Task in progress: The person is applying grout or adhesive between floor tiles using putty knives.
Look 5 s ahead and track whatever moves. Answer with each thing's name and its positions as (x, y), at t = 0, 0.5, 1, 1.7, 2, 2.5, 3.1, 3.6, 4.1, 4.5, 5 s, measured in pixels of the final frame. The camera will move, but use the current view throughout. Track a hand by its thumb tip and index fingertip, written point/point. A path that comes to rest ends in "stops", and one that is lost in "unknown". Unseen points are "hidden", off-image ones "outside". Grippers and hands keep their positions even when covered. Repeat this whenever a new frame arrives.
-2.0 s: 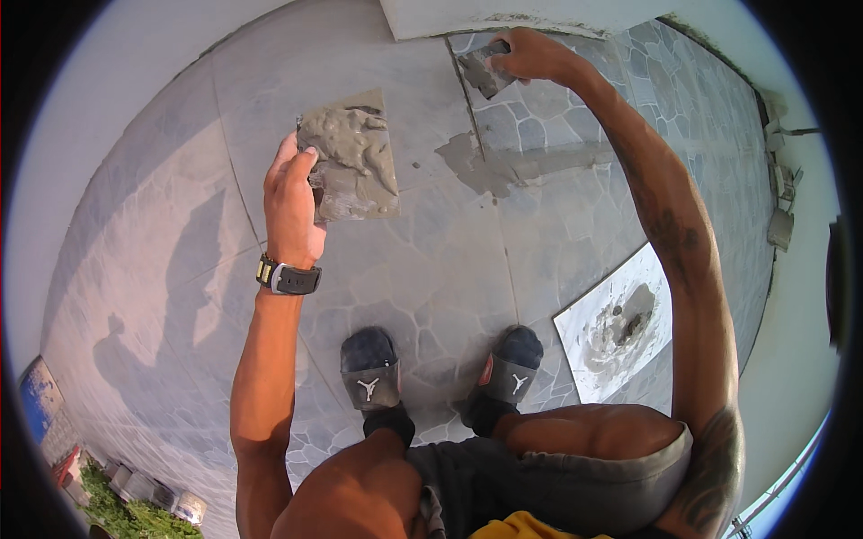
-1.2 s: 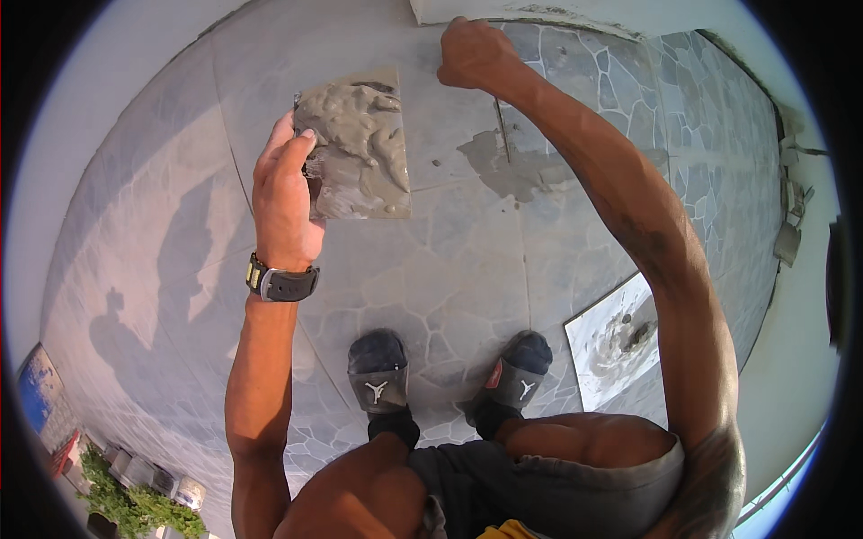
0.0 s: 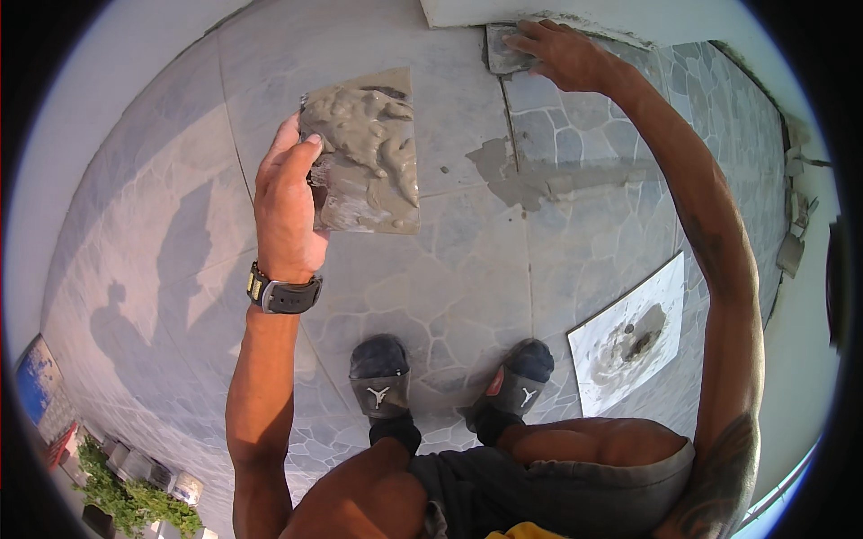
wide metal putty knife: (361, 152) (389, 157) (426, 195) (448, 226) (449, 239) (478, 244) (458, 324) (507, 412) (407, 393) (384, 375) (346, 416)
small rubber grout float: (510, 49) (530, 83) (557, 122) (553, 197) (552, 207) (537, 65) (541, 259) (636, 315) (541, 258) (511, 298) (466, 307)
left hand: (310, 138)/(330, 106) (335, 136)/(356, 107) (380, 172)/(394, 137) (398, 208)/(413, 164) (400, 226)/(414, 176) (431, 227)/(440, 175) (414, 330)/(428, 273) (473, 438)/(487, 379) (355, 417)/(362, 354) (320, 390)/(332, 328) (289, 434)/(297, 385)
right hand: (539, 60)/(511, 34) (564, 94)/(529, 68) (587, 135)/(556, 113) (586, 202)/(559, 182) (584, 220)/(558, 199) (550, 83)/(554, 73) (575, 276)/(562, 265) (641, 324)/(642, 315) (549, 282)/(554, 265) (547, 303)/(532, 285) (484, 347)/(480, 339)

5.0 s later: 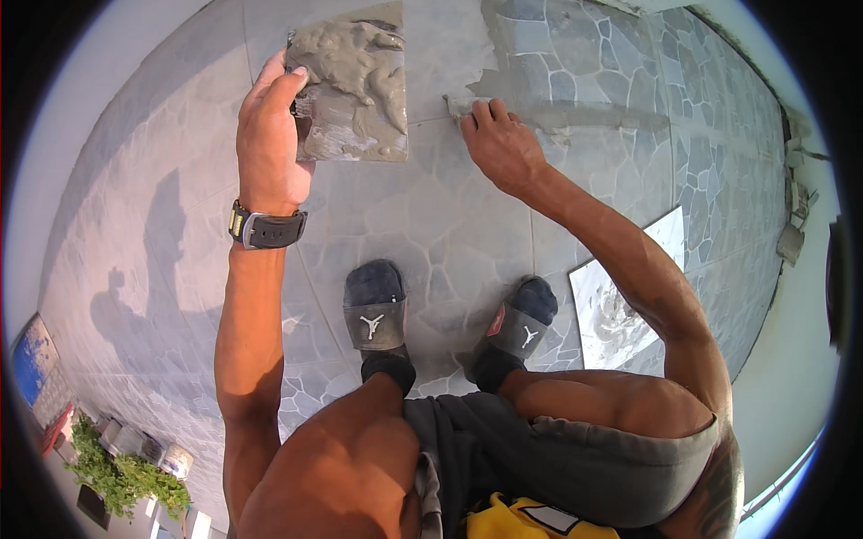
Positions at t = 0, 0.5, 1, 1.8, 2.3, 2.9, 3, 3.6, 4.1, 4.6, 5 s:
wide metal putty knife: (351, 86) (287, 155) (407, 101) (391, 106) (413, 92) (424, 124) (407, 138) (394, 106) (386, 86) (449, 52) (431, 111)
small rubber grout float: (464, 106) (494, 125) (493, 147) (570, 174) (569, 149) (563, 177) (569, 179) (574, 215) (525, 118) (549, 221) (558, 272)
left hand: (296, 72)/(319, 48) (224, 147)/(243, 100) (354, 85)/(359, 60) (358, 86)/(362, 67) (385, 70)/(389, 54) (384, 99)/(384, 76) (374, 113)/(373, 87) unknown
right hand: (483, 154)/(479, 142) (520, 167)/(510, 149) (510, 148)/(498, 137) (595, 158)/(567, 172) (595, 157)/(579, 140) (597, 182)/(566, 170) (600, 189)/(568, 177) (604, 227)/(567, 213) (541, 145)/(527, 115) (558, 231)/(559, 219) (564, 284)/(570, 284)

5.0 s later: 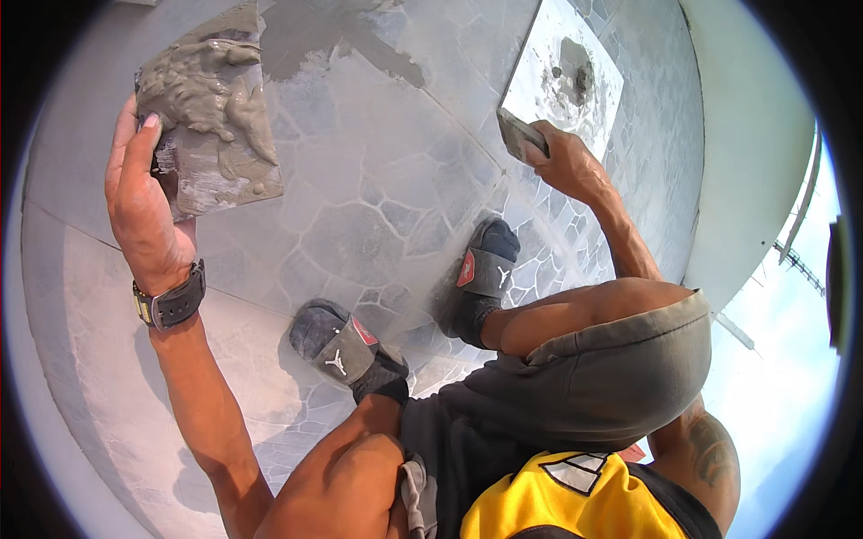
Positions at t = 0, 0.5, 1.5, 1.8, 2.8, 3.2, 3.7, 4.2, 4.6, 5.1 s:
wide metal putty knife: (210, 116) (427, 188) (544, 192) (509, 146) (525, 180) (568, 157) (563, 161) (505, 151) (419, 121) (526, 182)
small rubber grout float: (522, 137) (554, 206) (612, 240) (609, 195) (540, 180) (574, 126) (554, 107) (496, 54) (480, 96) (606, 232)
left hand: (154, 116)/(164, 82) (396, 194)/(365, 130) (546, 181)/(523, 124) (507, 130)/(463, 83) (525, 150)/(502, 107) (580, 143)/(542, 94) (572, 147)/(535, 94) (505, 137)/(464, 87) (404, 97)/(380, 66) (528, 177)/(498, 119)
right hand: (539, 146)/(543, 141) (549, 229)/(557, 215) (627, 247)/(632, 247) (622, 214)/(615, 190) (549, 198)/(553, 187) (558, 164)/(565, 152) (540, 157)/(542, 136) (529, 66)/(513, 46) (510, 105)/(488, 95) (620, 239)/(609, 221)

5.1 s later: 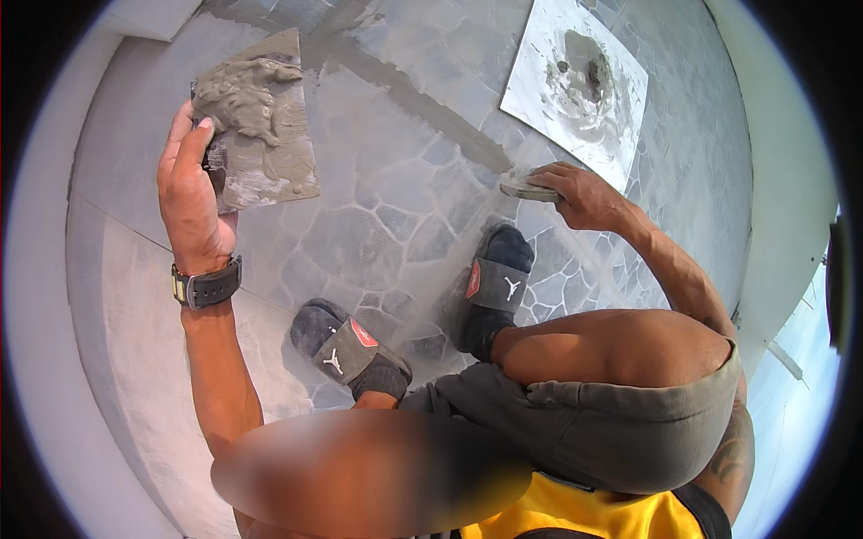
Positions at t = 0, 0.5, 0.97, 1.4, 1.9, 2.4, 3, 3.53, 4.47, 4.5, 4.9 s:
wide metal putty knife: (256, 124) (250, 158) (109, 108) (145, 30) (702, 6) (774, 102) (763, 84) hidden hidden hidden hidden
small rubber grout float: (531, 186) (486, 102) (180, 20) outside (718, 72) (767, 136) (785, 143) hidden hidden hidden hidden
left hand: (200, 121)/(213, 93) (195, 154)/(211, 112) (67, 126)/(100, 78) unknown
right hand: (553, 193)/(533, 172) (532, 122)/(493, 96) (196, 58)/(214, 3) outside (733, 96)/(708, 76) (771, 152)/(761, 136) (792, 161)/(779, 145) unknown

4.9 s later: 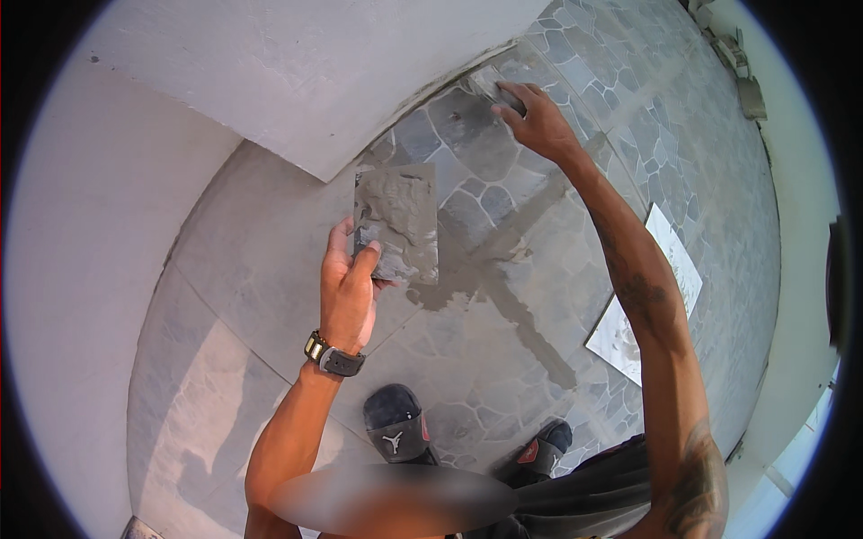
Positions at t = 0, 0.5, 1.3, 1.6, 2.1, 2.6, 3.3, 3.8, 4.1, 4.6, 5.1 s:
wide metal putty knife: (398, 222) (381, 204) (357, 209) (348, 216) (386, 169) (394, 211) (295, 229) (261, 234) (252, 266) (365, 304) (385, 317)
small rubber grout float: (496, 90) (463, 74) (427, 100) (482, 94) (450, 175) (518, 68) (421, 69) (321, 142) (322, 179) (466, 287) (514, 322)
left hand: (374, 246)/(369, 215) (358, 226)/(354, 199) (328, 234)/(330, 206) (325, 235)/(326, 207) (370, 190)/(367, 164) (368, 235)/(364, 201) (271, 248)/(277, 222) (238, 259)/(241, 228) (234, 299)/(230, 263) (344, 336)/(335, 302) (368, 351)/(346, 307)
right hand: (497, 109)/(500, 83) (472, 93)/(465, 74) (437, 115)/(433, 97) (495, 73)/(489, 90) (474, 223)/(458, 169) (532, 85)/(537, 78) (421, 80)/(434, 72) (333, 157)/(340, 143) (327, 202)/(342, 185) (479, 325)/(475, 279) (538, 339)/(520, 315)

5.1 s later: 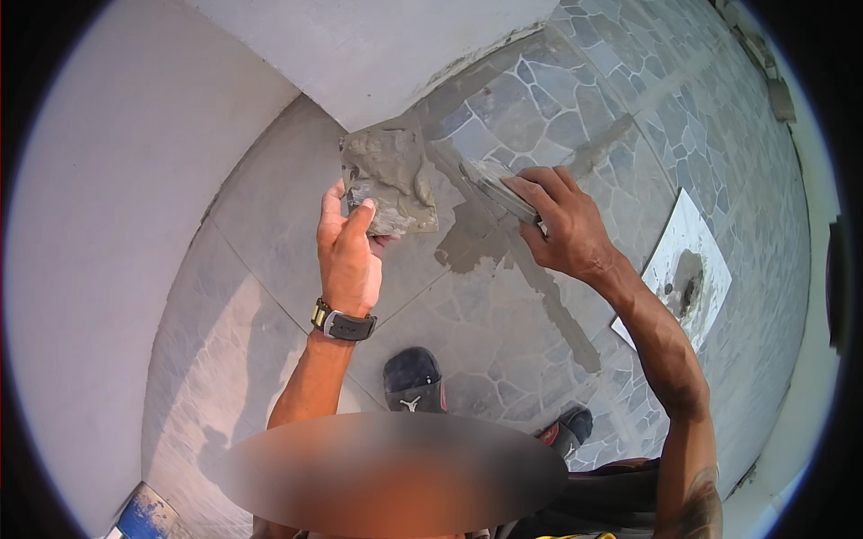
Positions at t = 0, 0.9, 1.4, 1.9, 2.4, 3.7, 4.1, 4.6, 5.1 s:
wide metal putty knife: (387, 182) (390, 179) (330, 212) (252, 222) (246, 229) (225, 248) (227, 247) (244, 243) (234, 240)
small rubber grout float: (502, 193) (454, 205) (406, 104) (296, 163) (366, 96) (317, 166) (293, 185) (280, 210) (318, 245)
left hand: (368, 203)/(357, 178) (378, 191)/(371, 177) (315, 227)/(312, 211) (228, 244)/(231, 223) (225, 253)/(229, 227) (208, 269)/(208, 248) (211, 269)/(211, 248) (233, 270)/(232, 250) (220, 268)/(219, 244)
right hand: (529, 218)/(504, 180) (478, 208)/(465, 185) (407, 106)/(426, 101) (313, 169)/(318, 161) (372, 111)/(379, 103) (319, 171)/(330, 159) (310, 184)/(314, 171) (283, 231)/(292, 206) (357, 257)/(317, 233)

